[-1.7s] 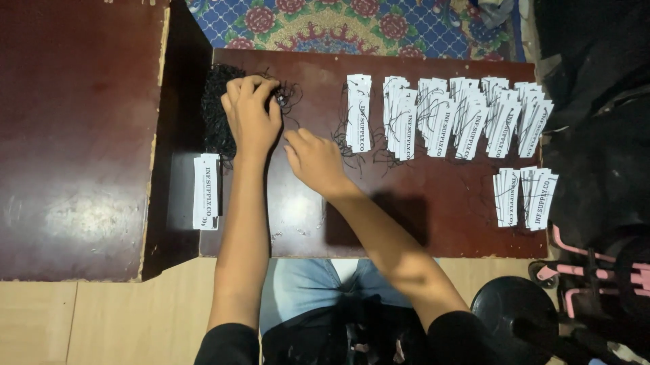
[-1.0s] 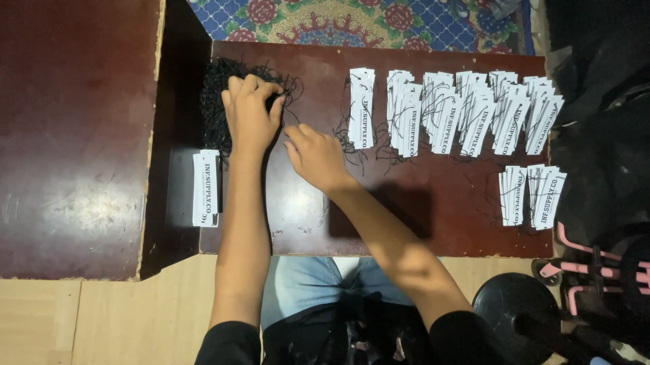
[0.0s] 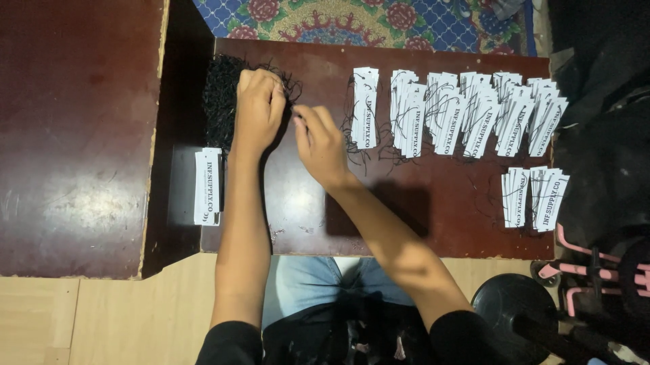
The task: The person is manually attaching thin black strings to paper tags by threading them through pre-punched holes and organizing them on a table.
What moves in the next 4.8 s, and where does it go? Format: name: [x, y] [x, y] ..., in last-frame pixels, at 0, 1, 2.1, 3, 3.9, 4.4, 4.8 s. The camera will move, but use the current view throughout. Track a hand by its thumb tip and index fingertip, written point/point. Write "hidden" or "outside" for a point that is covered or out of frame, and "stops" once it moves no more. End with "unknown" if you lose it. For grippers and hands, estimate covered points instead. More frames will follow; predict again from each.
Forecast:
thin black string: [290, 104] [305, 113] [318, 118] [316, 98] [272, 115] [280, 113] [286, 109]
left hand: [279, 85]/[278, 100] [286, 82]/[278, 93] [270, 77]/[261, 108] [234, 91]/[241, 106] [234, 75]/[229, 58] [254, 75]/[255, 68] [278, 77]/[277, 76]
right hand: [299, 119]/[294, 108] [328, 113]/[323, 122] [382, 89]/[373, 104] [351, 92]/[354, 109] [293, 132]/[300, 136] [292, 132]/[293, 131] [290, 130]/[296, 131]

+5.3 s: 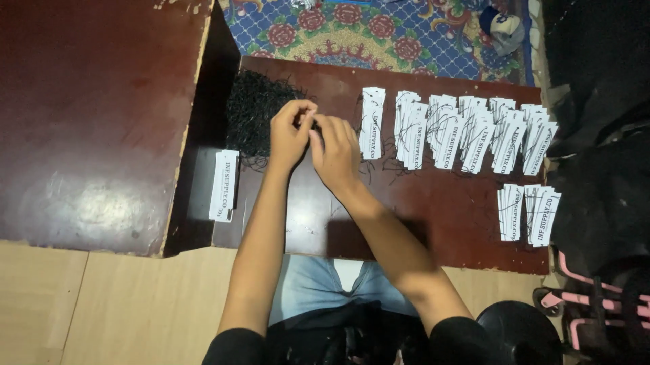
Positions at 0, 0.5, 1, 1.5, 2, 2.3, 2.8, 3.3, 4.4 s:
white paper tag: [223, 187] [223, 187] [222, 187] [241, 165] [334, 136] [333, 134] [335, 134] [332, 135] [324, 121]
thin black string: [314, 118] [315, 114] [318, 114] [319, 109] [321, 103] [325, 107] [331, 112] [329, 110] [318, 121]
left hand: [314, 111]/[315, 108] [315, 113]/[316, 111] [318, 114]/[319, 111] [319, 107]/[319, 105] [322, 106]/[322, 92] [325, 113]/[327, 93] [327, 117]/[329, 97] [324, 117]/[330, 106] [314, 100]/[312, 94]
right hand: [311, 130]/[314, 118] [226, 177]/[230, 152] [229, 176]/[225, 147] [252, 151]/[257, 139] [336, 113]/[335, 100] [334, 111]/[338, 105] [335, 115]/[335, 107] [335, 114]/[332, 111] [316, 147]/[314, 151]

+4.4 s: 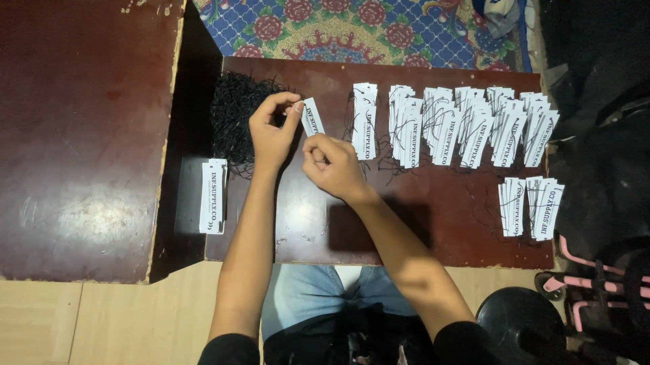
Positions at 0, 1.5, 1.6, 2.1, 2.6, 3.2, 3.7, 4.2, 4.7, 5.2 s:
white paper tag: [314, 124] [296, 119] [296, 119] [305, 122] [322, 116] [520, 196] [520, 205] [518, 205] stops
thin black string: [308, 124] [295, 122] [295, 122] [311, 142] [318, 137] [522, 198] hidden hidden hidden [514, 205]
left hand: [302, 102]/[299, 96] [281, 95]/[265, 87] [283, 97]/[267, 88] [294, 101]/[279, 93] [283, 94]/[290, 92] [313, 109]/[316, 112] [319, 110]/[320, 110] [317, 109]/[320, 110] [285, 95]/[291, 93] [271, 97]/[277, 90]
right hand: [306, 151]/[305, 156] [303, 156]/[298, 159] [303, 156]/[297, 159] [318, 128]/[317, 119] [332, 122]/[329, 118] [535, 202]/[531, 196] [530, 209]/[532, 206] [509, 204]/[525, 208] [490, 187]/[501, 197] [303, 166]/[299, 161]

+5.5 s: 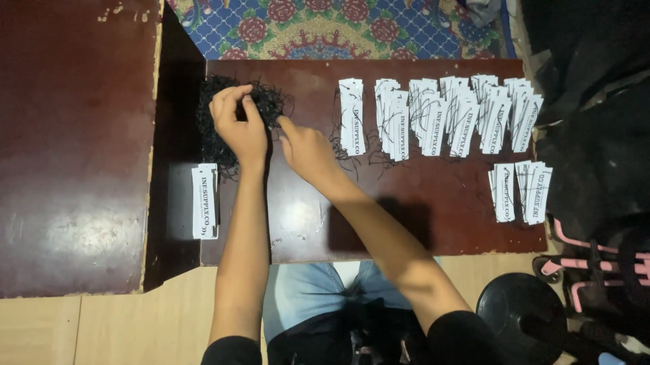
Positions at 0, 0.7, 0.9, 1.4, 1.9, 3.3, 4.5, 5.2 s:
thin black string: hidden hidden hidden [284, 122] [301, 112] [318, 106] [323, 108] [319, 112]
left hand: [245, 97]/[252, 88] [243, 96]/[248, 88] [237, 96]/[243, 88] [243, 96]/[247, 89] [291, 108]/[295, 112] [299, 116]/[302, 115] [293, 112]/[296, 107] [308, 128]/[308, 114]
right hand: [283, 137]/[280, 122] [284, 135]/[284, 133] [284, 140]/[277, 132] [284, 134]/[283, 134] [313, 111]/[308, 111] [337, 100]/[333, 98] [338, 101]/[333, 98] [329, 103]/[327, 106]

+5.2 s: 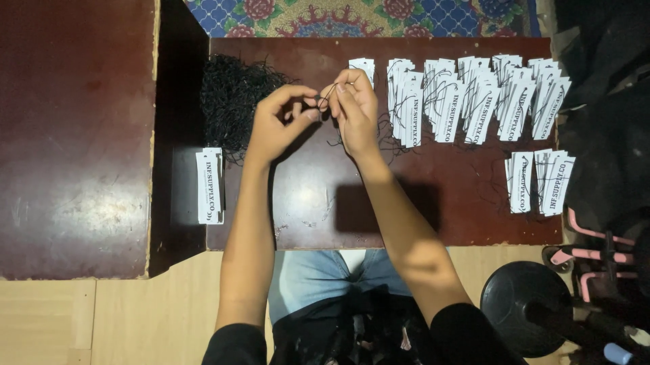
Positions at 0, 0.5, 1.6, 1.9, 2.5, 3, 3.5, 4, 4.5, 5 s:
white paper tag: [208, 188] [208, 188] [208, 188] [208, 188] [208, 188] [208, 188] [208, 190] [222, 173] [328, 115] [324, 116]
thin black string: [328, 93] [340, 89] [297, 101] [288, 103] [296, 101] [301, 94] [311, 92] [310, 91] [310, 93] [316, 94]
left hand: [316, 111]/[316, 95] [322, 116]/[323, 113] [237, 94]/[249, 120] [234, 87]/[247, 89] [282, 88]/[281, 74] [297, 85]/[297, 81] [313, 90]/[312, 85] [309, 90]/[308, 83] [313, 94]/[312, 85] [312, 99]/[314, 90]
right hand: [338, 84]/[336, 87] [356, 78]/[354, 79] [318, 102]/[314, 104] [307, 111]/[305, 116] [305, 120]/[301, 121] [299, 110]/[299, 110] [211, 178]/[208, 153] [222, 167]/[226, 145] [331, 101]/[333, 77] [323, 102]/[325, 89]

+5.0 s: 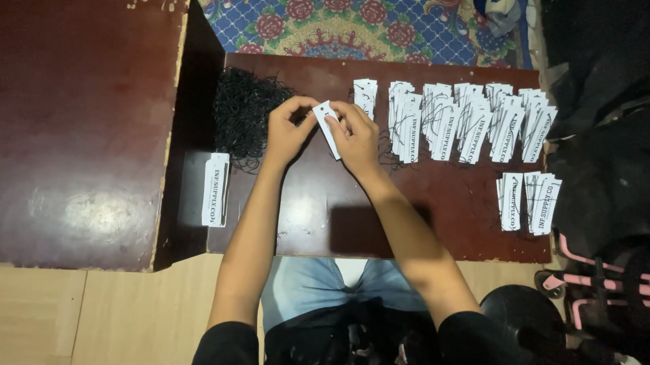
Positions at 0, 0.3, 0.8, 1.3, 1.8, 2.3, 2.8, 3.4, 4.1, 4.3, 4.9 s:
white paper tag: [329, 129] [329, 130] [337, 123] [332, 126] [331, 121] [321, 109] [292, 107] [314, 122] [401, 149] [487, 168] [537, 188]
thin black string: [322, 108] [323, 112] [329, 109] [327, 109] [327, 113] [312, 122] [294, 118] [306, 139] [399, 153] [485, 172] hidden
left hand: [318, 112]/[321, 104] [323, 114]/[322, 102] [325, 117]/[324, 96] [324, 112]/[324, 104] [317, 107]/[317, 103] [305, 97]/[302, 92] [276, 90]/[270, 82] [309, 100]/[301, 89] [291, 89]/[299, 87] stops
right hand: [328, 115]/[331, 104] [330, 115]/[330, 106] [335, 114]/[335, 103] [333, 114]/[325, 108] [330, 119]/[328, 122] [314, 143]/[309, 143] [307, 145]/[302, 145] [327, 123]/[328, 112] [419, 139]/[415, 130] [512, 158]/[509, 149] [529, 190]/[528, 186]

